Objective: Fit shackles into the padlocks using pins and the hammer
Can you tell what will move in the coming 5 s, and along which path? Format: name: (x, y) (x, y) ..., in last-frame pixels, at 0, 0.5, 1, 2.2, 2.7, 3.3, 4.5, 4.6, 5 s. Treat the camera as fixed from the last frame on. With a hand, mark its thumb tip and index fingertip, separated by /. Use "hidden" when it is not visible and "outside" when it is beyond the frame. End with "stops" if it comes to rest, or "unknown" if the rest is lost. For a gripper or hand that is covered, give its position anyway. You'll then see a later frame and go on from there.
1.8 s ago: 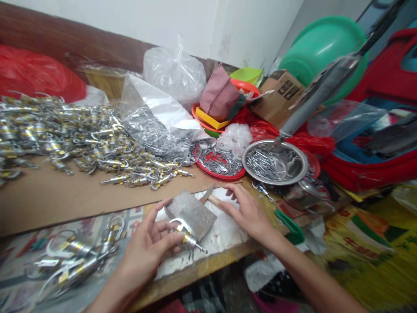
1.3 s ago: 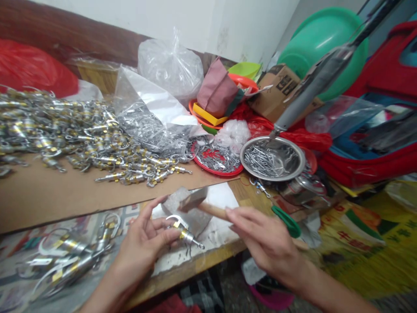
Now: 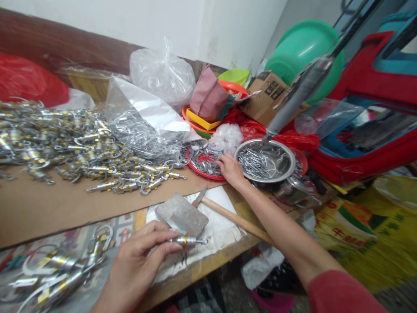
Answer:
wooden-handled hammer: (229, 216) (229, 216) (229, 216) (229, 216) (229, 216) (229, 216) (219, 208) (217, 203) (214, 227)
silver and brass padlock: (186, 240) (178, 241) (183, 247) (180, 245) stops
left hand: (176, 241)/(183, 243) (181, 243)/(182, 225) (182, 251)/(184, 247) (180, 241)/(167, 212) (178, 239)/(163, 207) stops
right hand: (216, 162)/(214, 164) (183, 237)/(180, 243) (195, 260)/(187, 255) (219, 172)/(214, 169) (216, 166)/(213, 166) (186, 231)/(176, 238) (226, 216)/(224, 210) (230, 219)/(221, 204) (238, 248)/(213, 228)

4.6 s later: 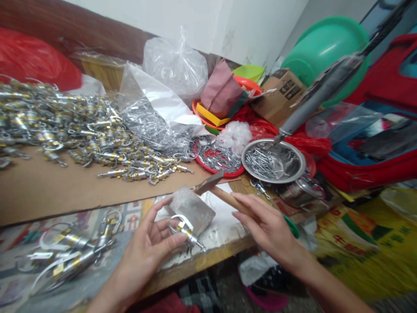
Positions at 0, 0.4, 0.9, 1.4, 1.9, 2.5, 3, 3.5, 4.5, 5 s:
wooden-handled hammer: (227, 197) (224, 220) (225, 207) (233, 214) stops
silver and brass padlock: (187, 232) (186, 234) (134, 220) stops
silver and brass padlock: hidden hidden hidden (133, 174) (168, 194) (185, 219) (182, 221) (182, 222) (181, 231) (183, 233)
left hand: (188, 229)/(173, 198) (190, 229)/(173, 197) (93, 220)/(88, 208) (131, 169)/(136, 174) (172, 191)/(167, 165) (186, 224)/(176, 196) (176, 225)/(180, 223) (178, 224)/(183, 223) (182, 234)/(177, 208) (184, 225)/(175, 199)
right hand: (238, 214)/(229, 199) (245, 243)/(222, 221) (233, 215)/(228, 203) (224, 180)/(219, 178) (213, 162)/(214, 160) (198, 212)/(190, 217) (194, 213)/(181, 222) (187, 221)/(187, 207) (191, 244)/(182, 239) (223, 168)/(217, 161)

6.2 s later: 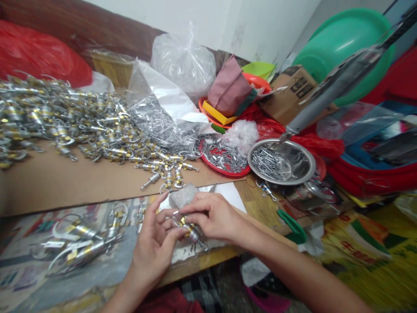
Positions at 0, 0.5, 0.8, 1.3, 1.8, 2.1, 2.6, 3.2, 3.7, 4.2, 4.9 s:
wooden-handled hammer: (261, 228) (225, 206) (225, 203) (232, 209) (208, 199) (216, 195) (200, 215) (198, 206) (184, 205) (216, 201) (224, 220)
left hand: (184, 224)/(167, 194) (184, 225)/(178, 201) (184, 223)/(175, 198) (183, 223)/(174, 198) (187, 226)/(186, 220) (185, 226)/(185, 221) (181, 226)/(186, 222) (183, 224)/(189, 210) (182, 225)/(183, 211) (184, 224)/(174, 215) (186, 222)/(176, 205)
right hand: (183, 218)/(176, 216) (231, 214)/(228, 208) (236, 214)/(224, 198) (248, 233)/(235, 216) (197, 216)/(206, 183) (212, 203)/(215, 206) (189, 230)/(194, 223) (196, 223)/(197, 215) (194, 223)/(189, 210) (220, 216)/(211, 194) (238, 232)/(223, 210)

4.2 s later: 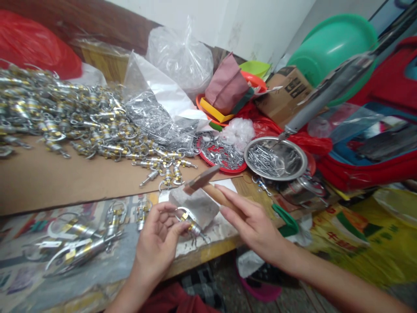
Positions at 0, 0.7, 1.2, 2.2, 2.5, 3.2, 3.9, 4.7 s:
wooden-handled hammer: (218, 196) (225, 214) (251, 208) stops
silver and brass padlock: (191, 224) (190, 226) (195, 221) (192, 222) (203, 232) (192, 231) (191, 225) (187, 220)
left hand: (185, 219)/(175, 211) (187, 218)/(176, 201) (186, 220)/(188, 222) (191, 229)/(199, 216) (190, 231)/(197, 234) (185, 222)/(187, 223) (192, 217)/(174, 189) (191, 219)/(177, 191)
right hand: (221, 210)/(211, 189) (237, 225)/(222, 205) (222, 163)/(218, 162) (206, 224)/(202, 207) (211, 240)/(217, 224) (201, 238)/(193, 236) (219, 164)/(218, 152) (197, 221)/(184, 222)

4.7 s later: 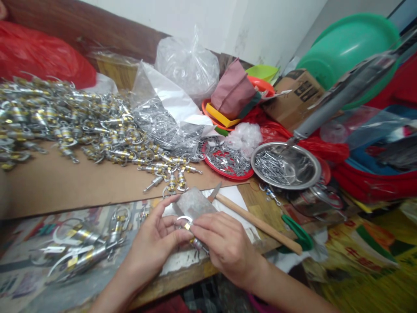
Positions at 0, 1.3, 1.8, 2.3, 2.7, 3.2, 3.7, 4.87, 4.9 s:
wooden-handled hammer: (251, 218) (229, 225) (237, 204) (248, 217) stops
silver and brass padlock: (190, 230) (193, 234) (193, 234) (197, 232) (199, 239) (195, 237) (199, 237) (191, 233) (191, 233)
left hand: (195, 229)/(181, 198) (194, 230)/(179, 196) (194, 230)/(185, 206) (197, 231)/(197, 234) (194, 239)/(191, 221) (199, 243)/(205, 233) (198, 245)/(204, 252) (196, 233)/(180, 194) (195, 233)/(179, 194)
right hand: (201, 233)/(187, 232) (255, 241)/(234, 219) (243, 220)/(235, 200) (223, 165)/(224, 164) (225, 172)/(222, 169) (206, 247)/(202, 249) (221, 264)/(207, 255) (225, 167)/(220, 162) (226, 166)/(221, 163)

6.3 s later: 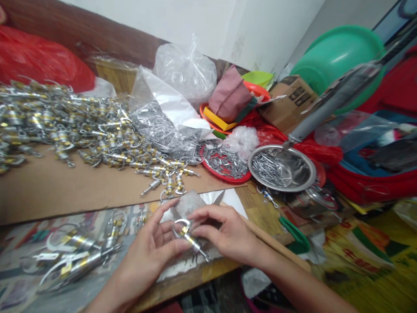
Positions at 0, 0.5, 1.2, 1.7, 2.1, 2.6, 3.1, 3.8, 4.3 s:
wooden-handled hammer: (262, 235) (262, 235) (232, 223) (237, 210) (235, 207) (242, 213) stops
silver and brass padlock: (190, 237) (191, 239) (192, 238) (171, 239) (94, 235) stops
silver and brass padlock: (152, 185) (152, 185) (152, 185) (152, 185) (152, 185) (152, 185) (154, 182) (186, 223) (189, 233)
left hand: (193, 236)/(179, 201) (195, 236)/(180, 202) (195, 237)/(178, 199) (174, 236)/(159, 204) unknown
right hand: (195, 230)/(184, 220) (210, 211)/(202, 201) (254, 241)/(237, 224) (244, 224)/(237, 206) (244, 211)/(239, 202) (220, 172)/(220, 168) (217, 169)/(218, 165) (195, 223)/(189, 228) (194, 229)/(190, 236)

